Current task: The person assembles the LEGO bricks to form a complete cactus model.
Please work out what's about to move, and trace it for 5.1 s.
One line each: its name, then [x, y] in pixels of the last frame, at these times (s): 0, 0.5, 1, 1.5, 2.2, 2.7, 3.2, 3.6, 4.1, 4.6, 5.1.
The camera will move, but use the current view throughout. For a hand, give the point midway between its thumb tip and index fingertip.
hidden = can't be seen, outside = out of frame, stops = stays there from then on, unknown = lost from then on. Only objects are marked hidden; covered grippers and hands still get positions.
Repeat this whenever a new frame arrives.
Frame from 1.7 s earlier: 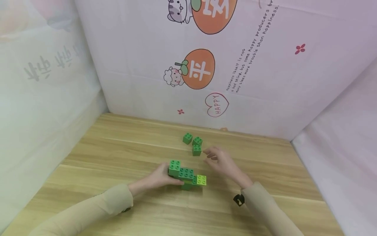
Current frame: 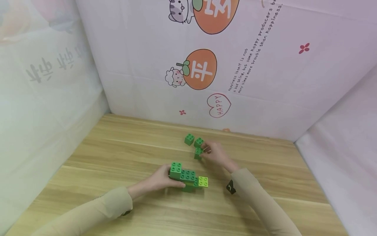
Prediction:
green 2x2 LEGO brick: [199, 153] [201, 156] [202, 160] [204, 164] [208, 167] [210, 170] [210, 176] stops
right hand: [204, 153] [206, 155] [207, 159] [209, 163] [214, 167] [216, 169] [216, 175] [217, 178] stops

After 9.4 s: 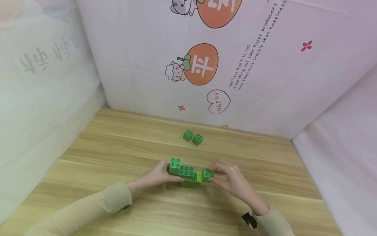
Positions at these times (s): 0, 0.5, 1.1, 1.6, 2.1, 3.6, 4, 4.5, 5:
right hand: [213, 176] [213, 176] [213, 175] [215, 164] [212, 150] [202, 139] [202, 139] [207, 140] [206, 146]

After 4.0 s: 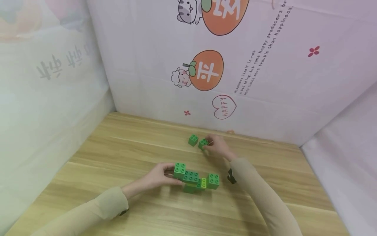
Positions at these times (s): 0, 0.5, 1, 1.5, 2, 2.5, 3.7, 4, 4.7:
green 2x2 LEGO brick: [203, 144] [206, 147] [206, 150] [205, 154] [203, 159] [202, 165] [196, 172] stops
right hand: [207, 144] [212, 145] [211, 150] [210, 154] [208, 160] [207, 166] [200, 173] stops

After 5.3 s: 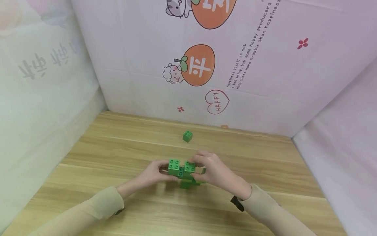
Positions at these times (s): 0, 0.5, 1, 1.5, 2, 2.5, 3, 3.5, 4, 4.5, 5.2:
green 2x2 LEGO brick: [187, 136] [187, 136] [187, 136] [187, 136] [187, 136] [187, 136] [187, 136] [189, 137] [190, 138] [192, 140] [196, 145]
right hand: [194, 170] [193, 169] [197, 154] [199, 138] [196, 135] [194, 134] [192, 135] [194, 136] [196, 138] [199, 141] [202, 146]

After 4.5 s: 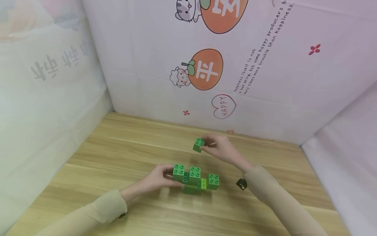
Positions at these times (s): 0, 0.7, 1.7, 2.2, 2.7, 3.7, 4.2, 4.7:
green 2x2 LEGO brick: [199, 145] [203, 151] [198, 166] [198, 167] stops
right hand: [204, 145] [208, 151] [205, 166] [204, 168] [203, 168] stops

